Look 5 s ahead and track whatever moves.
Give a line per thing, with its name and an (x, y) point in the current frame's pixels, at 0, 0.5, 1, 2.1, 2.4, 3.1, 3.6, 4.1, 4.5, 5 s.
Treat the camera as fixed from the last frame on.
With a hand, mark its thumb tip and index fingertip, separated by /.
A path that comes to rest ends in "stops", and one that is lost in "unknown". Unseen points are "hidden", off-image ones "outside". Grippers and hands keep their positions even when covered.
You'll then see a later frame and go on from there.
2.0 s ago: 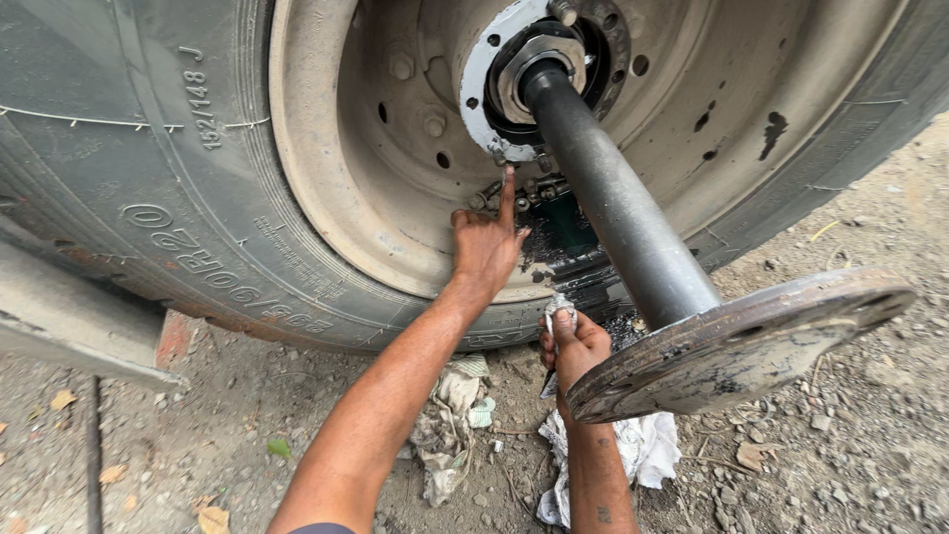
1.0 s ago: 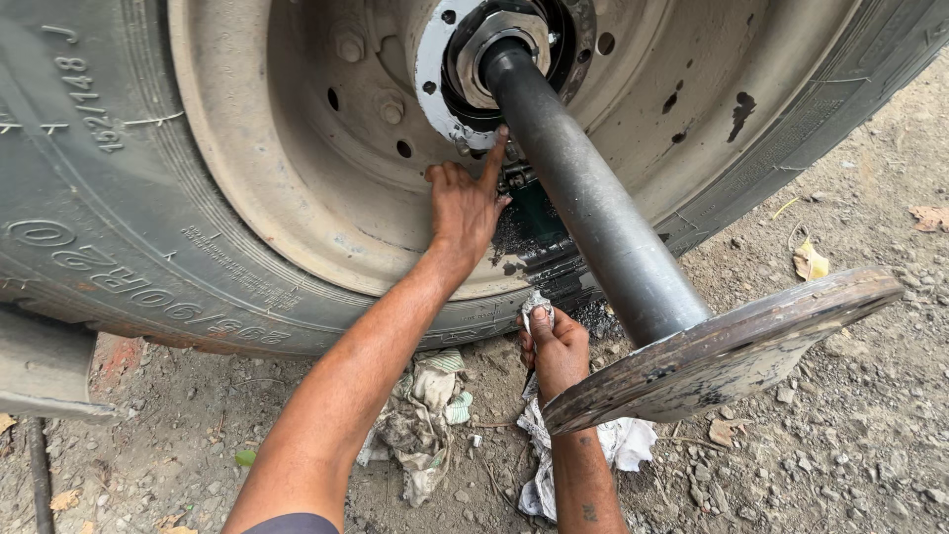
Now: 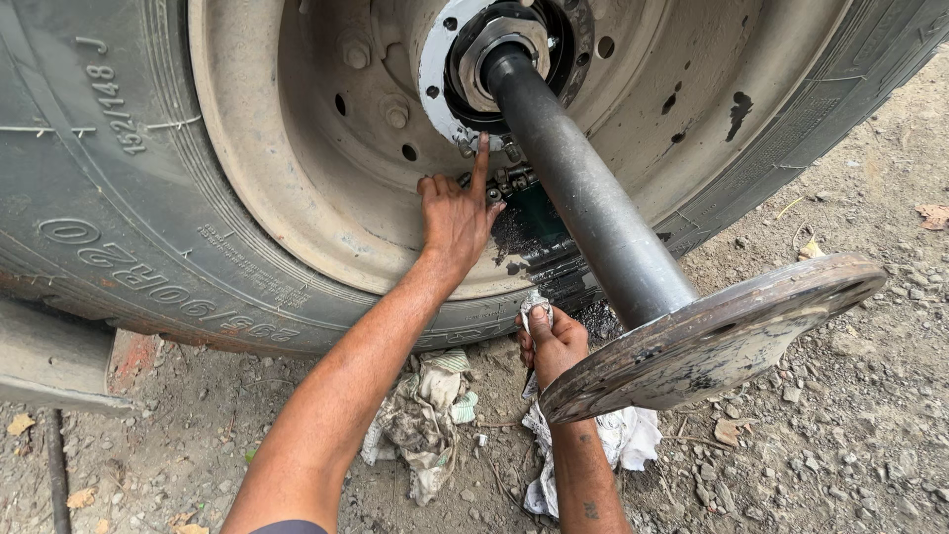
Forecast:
crumpled grey sealant tube: (534, 319) (532, 316) (532, 319) (529, 321) (527, 325) (504, 348) (503, 341) (537, 329) (549, 324) (556, 321)
left hand: (499, 208)/(482, 144) (515, 195)/(499, 121) (487, 216)/(470, 148) (498, 210)/(474, 147) (500, 260)/(481, 197) (491, 354)/(478, 305) (494, 353)/(503, 325) (518, 291)/(516, 266) (513, 210)/(485, 144) (507, 208)/(469, 151)
right hand: (536, 304)/(519, 323) (534, 306)/(517, 321) (533, 308)/(516, 324) (532, 309)/(514, 325) (526, 313)/(512, 327) (493, 346)/(477, 346) (504, 347)/(490, 336) (540, 318)/(522, 333) (552, 314)/(536, 327) (557, 311)/(539, 326)

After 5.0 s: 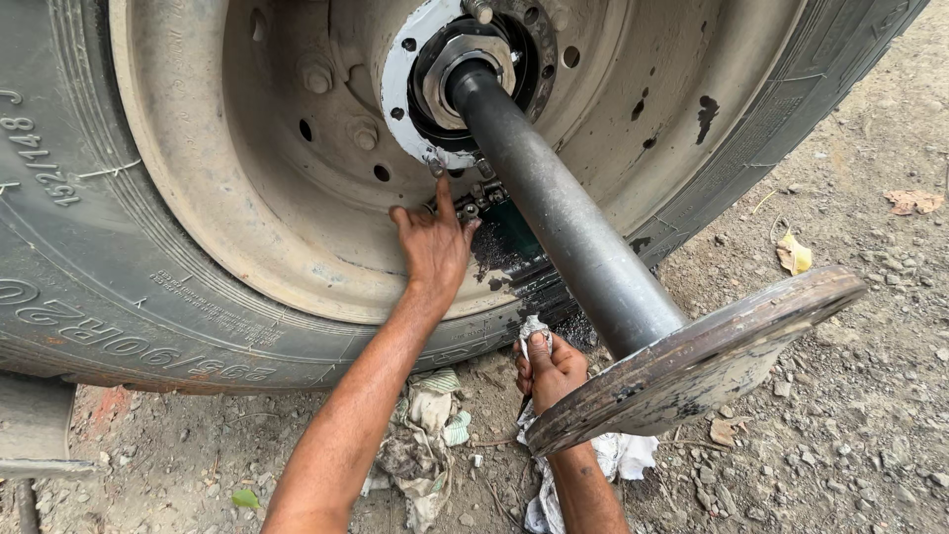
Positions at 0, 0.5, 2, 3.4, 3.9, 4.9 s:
crumpled grey sealant tube: (534, 341) (533, 341) (533, 339) (532, 346) (516, 348) (452, 370)
left hand: (478, 228)/(435, 174) (476, 217)/(451, 160) (497, 229)/(465, 173) (499, 244)/(464, 185) (492, 252)/(463, 193) (446, 390)/(461, 354)
right hand: (535, 331)/(517, 347) (535, 331)/(517, 348) (534, 330)/(517, 347) (534, 335)/(517, 352) (518, 337)/(503, 356) (456, 376)/(446, 367)

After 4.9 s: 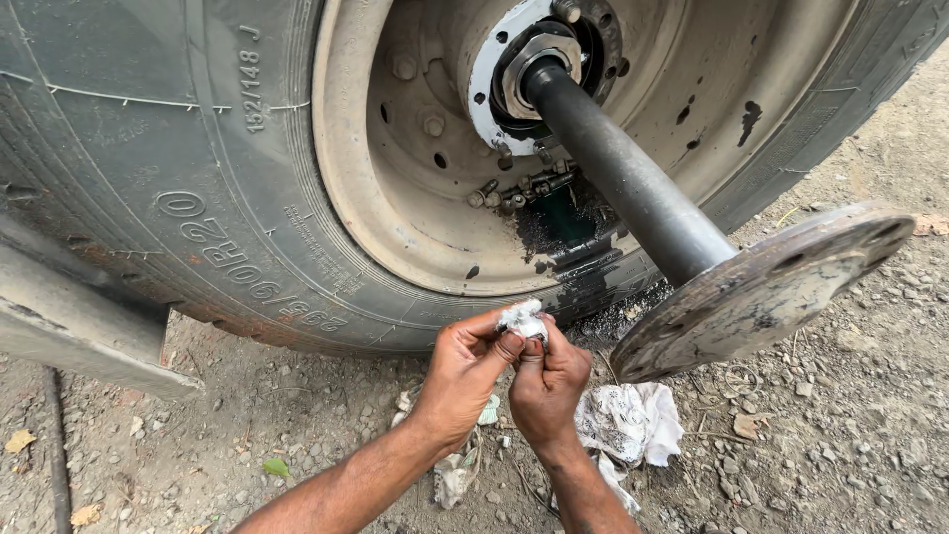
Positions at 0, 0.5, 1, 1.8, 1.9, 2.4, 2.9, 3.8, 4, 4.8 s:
crumpled grey sealant tube: (526, 325) (532, 323) (537, 332) (547, 328) (546, 329) (546, 326) (545, 328) (548, 324) (549, 323) (556, 319)
left hand: (524, 339)/(535, 312) (531, 332)/(530, 306) (503, 215)/(515, 153) (465, 191)/(497, 159) (469, 201)/(501, 156) (461, 193)/(510, 157) (451, 197)/(486, 170) (501, 255)/(493, 191) (500, 240)/(478, 176) (537, 210)/(499, 159)
right hand: (530, 330)/(519, 323) (529, 325)/(512, 320) (537, 324)/(521, 342) (547, 319)/(532, 333) (547, 320)/(531, 335) (547, 318)/(532, 334) (543, 321)/(531, 332) (548, 314)/(532, 331) (550, 313)/(534, 329) (556, 309)/(541, 323)

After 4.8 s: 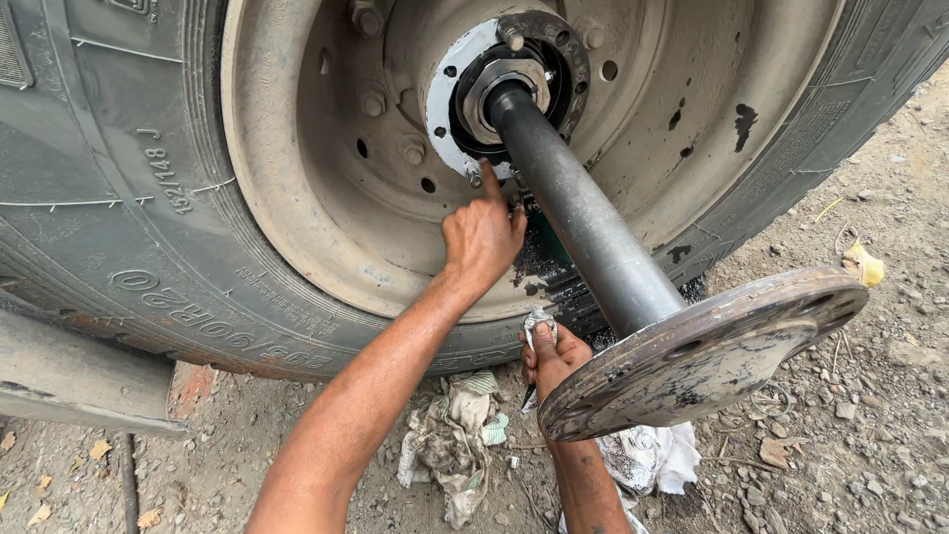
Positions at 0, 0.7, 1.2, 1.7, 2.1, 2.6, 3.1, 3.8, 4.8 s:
crumpled grey sealant tube: (538, 332) (564, 322) (633, 405) (893, 380) (856, 251) (833, 246) (767, 324) (734, 270) (621, 254)
left hand: (519, 213)/(476, 161) (528, 231)/(501, 189) (593, 217)/(594, 214) (630, 260)/(638, 270) (610, 260)/(618, 264) (405, 471)/(407, 465) (562, 474)/(555, 478) (702, 258)/(672, 230) (627, 261)/(584, 232)
right hand: (538, 321)/(523, 336) (565, 305)/(552, 323) (612, 377)/(620, 369) (835, 309)/(835, 303) (849, 206)/(828, 250) (873, 246)/(825, 264) (791, 330)/(738, 323) (732, 268)/(706, 288) (629, 257)/(621, 266)

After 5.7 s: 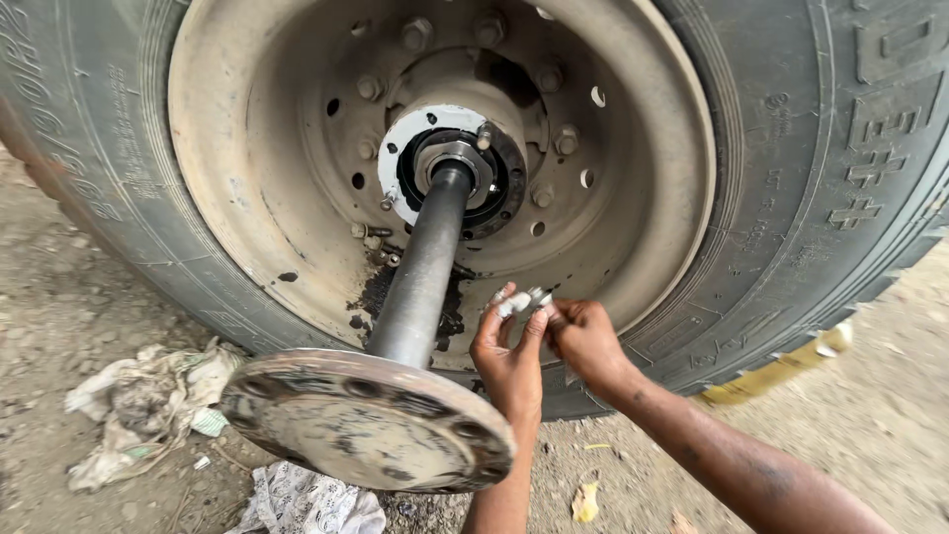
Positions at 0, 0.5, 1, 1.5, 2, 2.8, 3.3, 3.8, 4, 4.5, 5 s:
crumpled grey sealant tube: (544, 311) outside (934, 299) (908, 289) (910, 283) (940, 275) outside outside outside outside outside
left hand: (542, 312)/(521, 289) (580, 181)/(515, 134) (595, 151)/(522, 127) (610, 173)/(540, 149) (585, 164)/(534, 114) (592, 199)/(555, 144) (591, 195)/(541, 149) (594, 163)/(539, 116) (592, 152)/(543, 104) (620, 163)/(555, 124) (596, 148)/(528, 122)
right hand: (539, 305)/(533, 325) outside outside outside/(934, 304) outside outside outside outside outside outside outside

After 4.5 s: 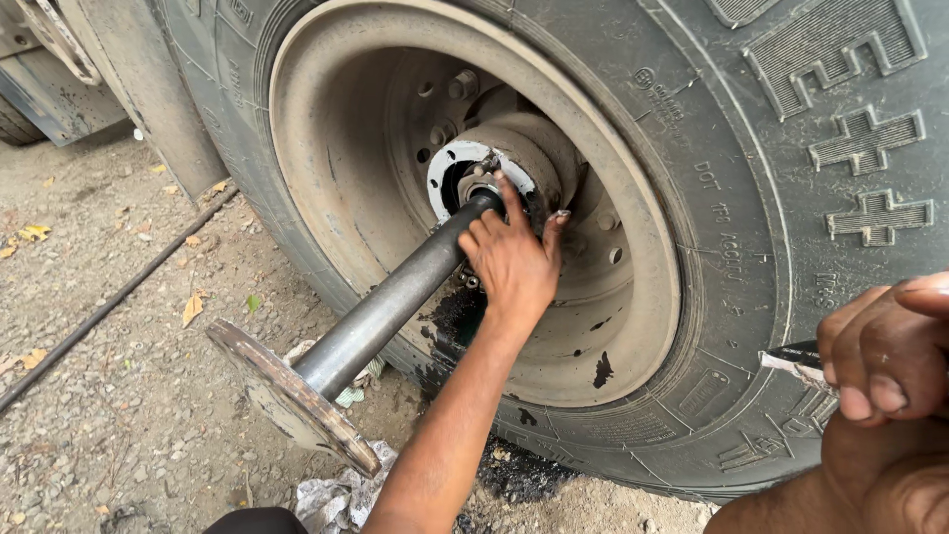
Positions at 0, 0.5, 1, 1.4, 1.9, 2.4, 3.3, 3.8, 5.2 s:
crumpled grey sealant tube: (816, 362) (806, 363) (872, 327) (554, 306) (472, 346) (466, 345) (474, 331) (539, 274) (612, 280)
left hand: (560, 211)/(493, 173) (547, 197)/(497, 173) (528, 172)/(482, 173) (503, 272)/(515, 257) (454, 328)/(446, 287) (450, 334)/(450, 297) (462, 331)/(463, 307) (522, 246)/(476, 211) (554, 234)/(494, 200)
right hand: outside/(882, 311) outside/(883, 322) (935, 347)/(826, 308) (546, 298)/(530, 286) (475, 333)/(465, 348) (471, 342)/(466, 356) (480, 327)/(476, 344) (538, 256)/(534, 266) (613, 287)/(610, 284)

